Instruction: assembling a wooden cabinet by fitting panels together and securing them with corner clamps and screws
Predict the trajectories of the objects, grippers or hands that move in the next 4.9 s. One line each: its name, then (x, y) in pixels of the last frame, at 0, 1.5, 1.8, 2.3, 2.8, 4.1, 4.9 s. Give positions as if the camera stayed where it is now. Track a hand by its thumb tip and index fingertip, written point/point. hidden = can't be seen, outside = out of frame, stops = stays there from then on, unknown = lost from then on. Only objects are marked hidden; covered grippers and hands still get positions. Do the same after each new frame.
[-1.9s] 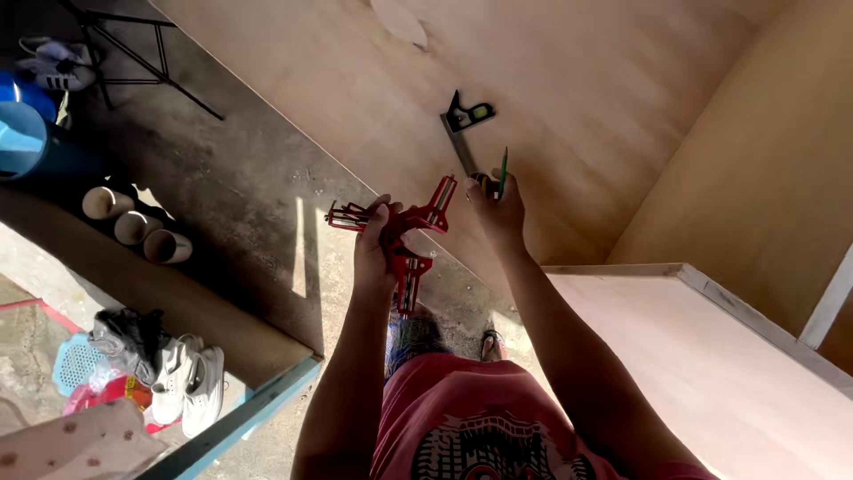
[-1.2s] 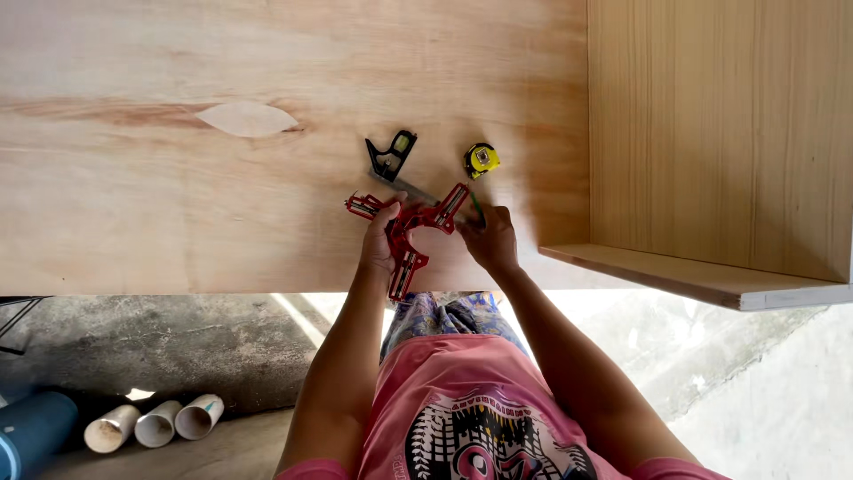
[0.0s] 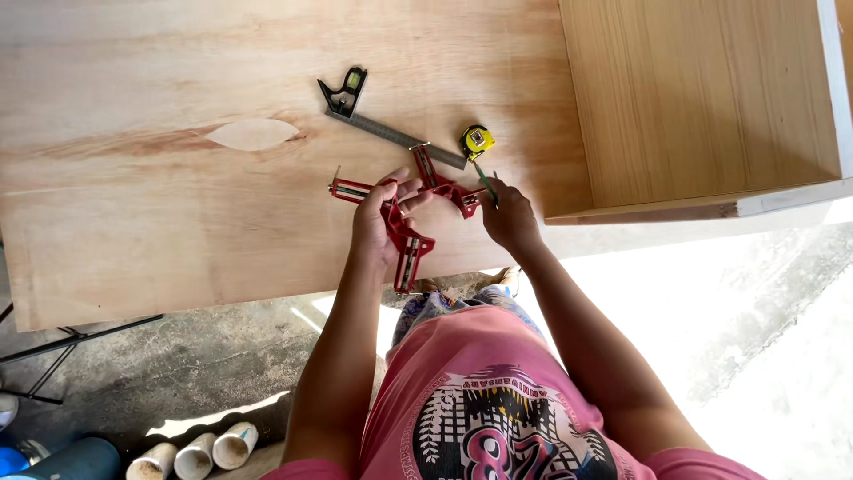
red corner clamp: (393, 224) outside outside outside outside outside outside
green pencil: (485, 184) outside outside outside outside outside outside
left hand: (396, 186)/(405, 169) outside outside/(826, 18) outside outside outside/(834, 108) (850, 137)/outside
right hand: (477, 195)/(478, 186) outside outside outside outside outside outside

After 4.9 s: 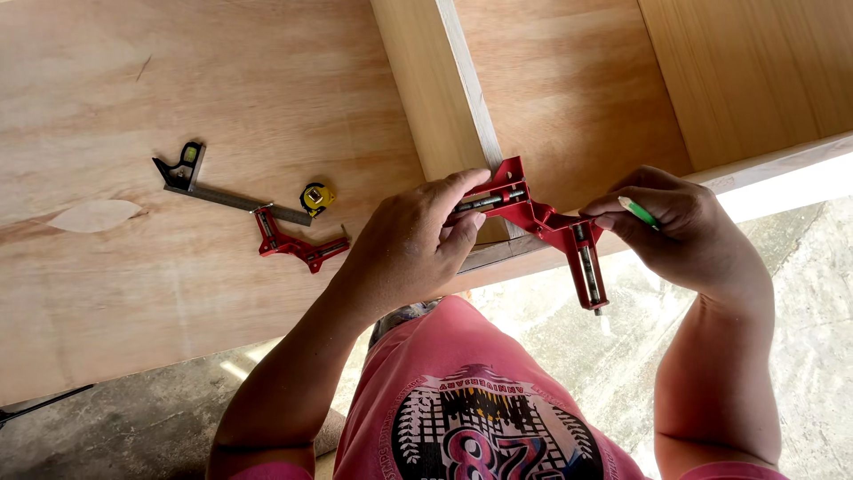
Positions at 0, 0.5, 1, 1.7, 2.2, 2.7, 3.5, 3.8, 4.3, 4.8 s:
green pencil: (638, 212) (610, 216) (523, 172) (535, 136) (598, 158) (620, 260) (628, 251) (723, 163) (600, 150) (550, 144)
left hand: (474, 218)/(483, 178) (478, 217)/(481, 177) (488, 141)/(509, 133) (480, 147)/(503, 155) (515, 216)/(510, 131) (506, 291)/(530, 188) (523, 249)/(512, 198) (539, 240)/(519, 193) (534, 249)/(530, 190) (543, 239)/(516, 189)
right hand: (603, 214)/(587, 208) (596, 214)/(577, 208) (508, 187)/(491, 176) (502, 196)/(498, 168) (551, 198)/(550, 151) (594, 250)/(611, 195) (600, 238)/(599, 215) (670, 160)/(623, 180) (536, 187)/(541, 192) (538, 202)/(542, 208)

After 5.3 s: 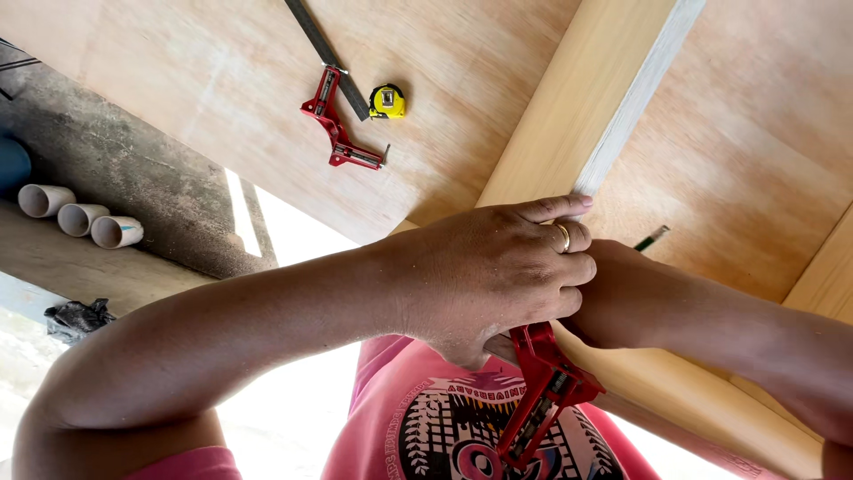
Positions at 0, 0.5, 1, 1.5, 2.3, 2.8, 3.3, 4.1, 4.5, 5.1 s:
green pencil: (649, 240) (671, 247) (649, 239) (733, 271) (613, 248) (612, 249) (589, 259) (562, 295) (553, 298) (656, 244)
left hand: (506, 350)/(540, 305) (506, 347)/(536, 311) (504, 357)/(538, 316) (536, 367)/(587, 340) (468, 343)/(491, 321) (467, 336)/(486, 323) (457, 333)/(483, 324) (407, 275)/(394, 229) (413, 247)/(426, 239) (415, 257)/(441, 238)
right hand: (580, 288)/(578, 295) (583, 287)/(579, 294) (598, 286)/(591, 298) (668, 251)/(642, 236) (563, 263)/(524, 249) (564, 261)/(526, 249) (565, 277)/(530, 260) (566, 283)/(531, 281) stops

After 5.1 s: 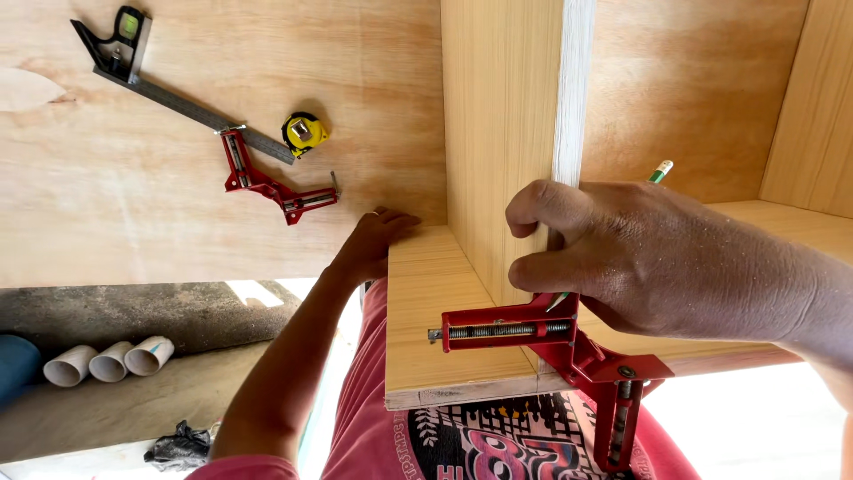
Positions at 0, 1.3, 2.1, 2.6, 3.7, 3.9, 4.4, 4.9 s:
green pencil: (658, 175) (644, 199) (658, 277) outside (632, 398) (631, 383) (627, 366) (676, 413)
left hand: (409, 256)/(422, 223) (444, 223)/(447, 223) (431, 197)/(434, 184) outside/(591, 317) (553, 398)/(624, 271) (548, 396)/(618, 264) (562, 399)/(629, 267) (543, 393)/(608, 262)
right hand: (584, 254)/(540, 286) (543, 274)/(540, 299) (638, 261)/(544, 260) (713, 408)/(687, 368) (565, 399)/(572, 324) (559, 389)/(582, 297) (561, 380)/(570, 296) (621, 424)/(585, 351)

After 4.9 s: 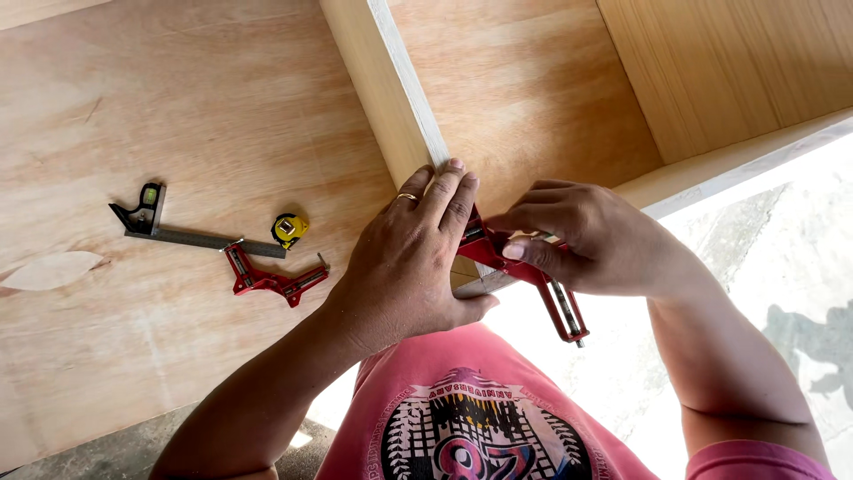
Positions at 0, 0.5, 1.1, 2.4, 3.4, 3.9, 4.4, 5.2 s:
green pencil: (546, 239) (622, 204) (625, 217) (535, 267) (529, 271) (623, 222) (622, 221) (534, 277)
left hand: (493, 303)/(472, 174) (495, 294)/(472, 174) (498, 292)/(473, 176) (402, 285)/(396, 261) (402, 247)/(387, 276) (404, 258)/(396, 212) (404, 266)/(403, 262) (397, 248)/(387, 283)
right hand: (508, 252)/(485, 235) (500, 290)/(494, 244) (494, 283)/(492, 246) (507, 283)/(475, 225) (506, 281)/(473, 224) (501, 282)/(472, 225) stops

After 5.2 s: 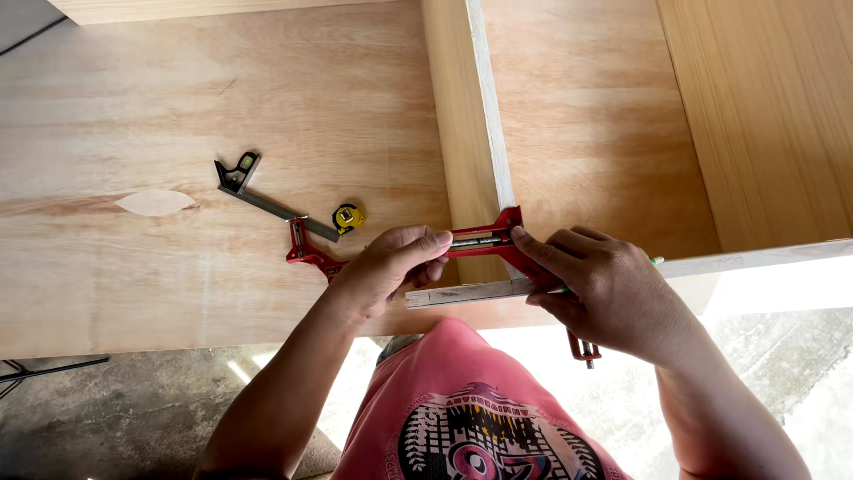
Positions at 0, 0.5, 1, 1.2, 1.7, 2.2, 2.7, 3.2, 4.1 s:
green pencil: (562, 289) (557, 287) (724, 371) (628, 411) (600, 403) (579, 418) (562, 415) (571, 420) (629, 479)
left hand: (447, 235)/(430, 265) (449, 250)/(439, 253) (506, 315)/(476, 234) (522, 308)/(520, 222) (522, 300)/(518, 211) (519, 298)/(513, 212) (520, 300)/(513, 213) (520, 300)/(515, 213) (524, 295)/(504, 216)
right hand: (529, 294)/(515, 236) (529, 295)/(514, 234) (646, 323)/(654, 289) (566, 379)/(605, 350) (576, 363)/(609, 350) (560, 371)/(586, 352) (548, 359)/(574, 351) (555, 367)/(598, 359) (607, 405)/(616, 389)

